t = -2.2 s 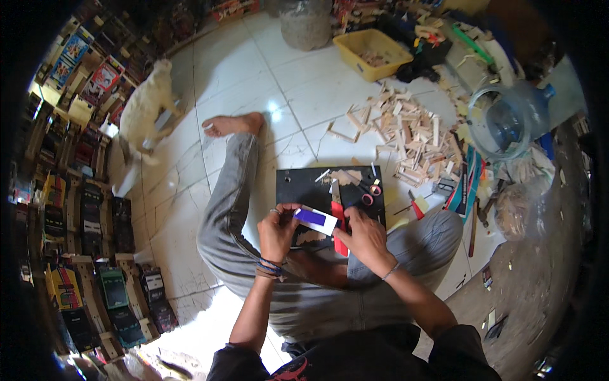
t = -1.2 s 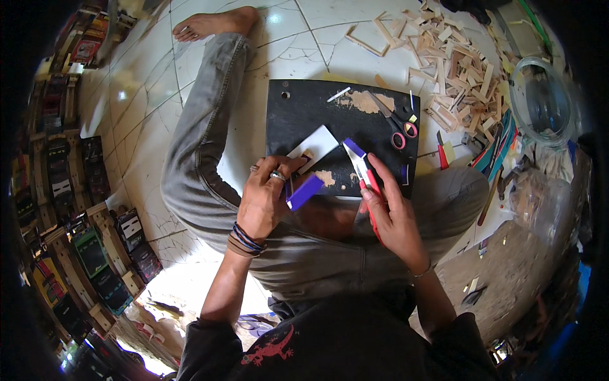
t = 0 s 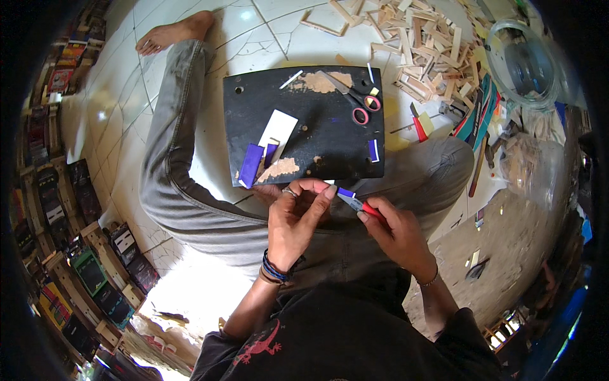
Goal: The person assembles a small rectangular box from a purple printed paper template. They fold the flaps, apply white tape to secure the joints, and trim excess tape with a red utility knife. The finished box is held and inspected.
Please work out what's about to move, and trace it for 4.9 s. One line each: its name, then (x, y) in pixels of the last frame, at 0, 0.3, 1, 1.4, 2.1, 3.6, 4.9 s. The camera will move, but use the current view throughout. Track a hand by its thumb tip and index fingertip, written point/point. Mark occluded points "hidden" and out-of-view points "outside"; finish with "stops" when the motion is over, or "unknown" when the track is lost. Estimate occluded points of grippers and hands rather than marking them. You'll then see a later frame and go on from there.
large red utility knife: (367, 210) (378, 211) (421, 174) (416, 177) (316, 148) (319, 157) (321, 152)
small purple paper scrap: (346, 193) (355, 194) (371, 144) (371, 137) stops
left hand: (331, 195)/(325, 184) (342, 193)/(338, 183) (350, 145)/(343, 142) (356, 138)/(345, 137) (284, 185)/(246, 183) (277, 172)/(270, 147) (277, 169)/(269, 146)
right hand: (363, 218)/(367, 206) (372, 219)/(376, 207) (418, 178)/(414, 177) (413, 180)/(411, 178) (339, 176)/(327, 142) (330, 175)/(293, 142) (344, 170)/(298, 141)

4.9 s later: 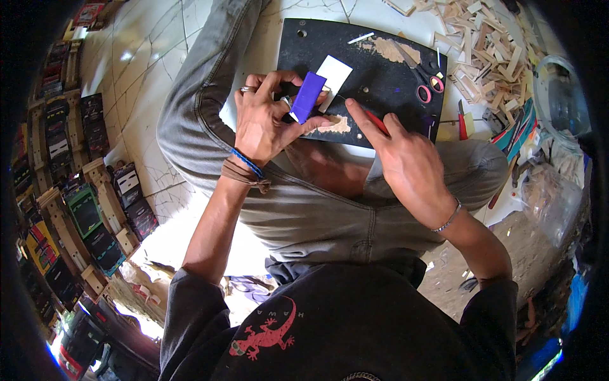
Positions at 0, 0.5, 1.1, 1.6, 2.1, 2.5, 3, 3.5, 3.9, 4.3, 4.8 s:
purple and white paper box template: (319, 89) (327, 94) (357, 111) (357, 110) (357, 110) (357, 110) (353, 105) (361, 84) stops
large red utility knife: (374, 120) (400, 118) (406, 145) (402, 141) (399, 144) (398, 149) (406, 155) (390, 124) (376, 99) stops
left hand: (322, 127)/(318, 100) (303, 103)/(312, 62) (353, 94)/(365, 79) (354, 104)/(366, 79) (353, 104)/(366, 78) (345, 99)/(368, 76) (347, 96)/(359, 72) (350, 85)/(341, 56) stops
right hand: (392, 144)/(353, 102) (412, 151)/(408, 113) (408, 158)/(386, 126) (398, 154)/(375, 124) (398, 156)/(374, 123) (397, 161)/(374, 127) (406, 164)/(387, 129) (392, 146)/(389, 104) stops

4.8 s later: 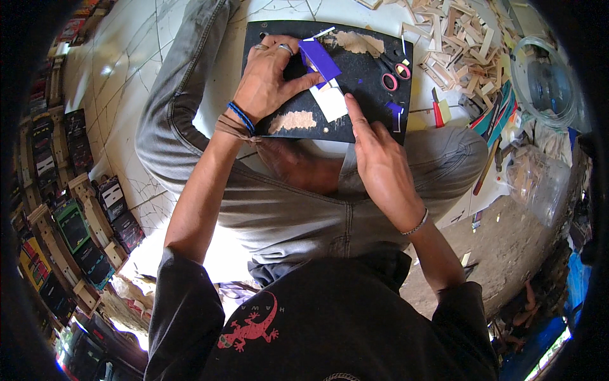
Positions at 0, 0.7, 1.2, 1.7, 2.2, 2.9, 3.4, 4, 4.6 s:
large red utility knife: (344, 92) (358, 118) (360, 124) (345, 108) (351, 127) (328, 101) (327, 99) (329, 102) (337, 114)
right hand: (361, 141)/(352, 96) (362, 144)/(349, 95) (362, 143)/(351, 96) (366, 157)/(357, 107) (372, 167)/(365, 121) (356, 145)/(341, 102) (354, 143)/(339, 99) (355, 144)/(341, 100) (360, 158)/(348, 113)

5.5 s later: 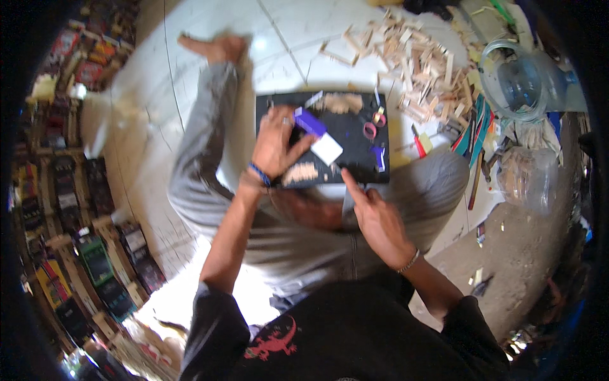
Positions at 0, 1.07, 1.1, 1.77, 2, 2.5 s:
purple and white paper box template: (317, 135) (279, 167) (281, 169) (276, 186) (263, 191) (275, 187)
large red utility knife: (338, 170) (345, 124) stops
small white paper offcut: hidden (300, 149) (301, 150) (333, 154) (379, 146) hidden
left hand: (310, 137)/(303, 117) (282, 150)/(271, 132) (284, 152)/(273, 133) (278, 176)/(270, 152) (272, 184)/(259, 160) (282, 181)/(271, 156)
right hand: (359, 206)/(349, 170) (314, 155)/(317, 148) (315, 156)/(316, 150) (338, 155)/(336, 156) (386, 154)/(387, 145) (390, 158)/(386, 144)

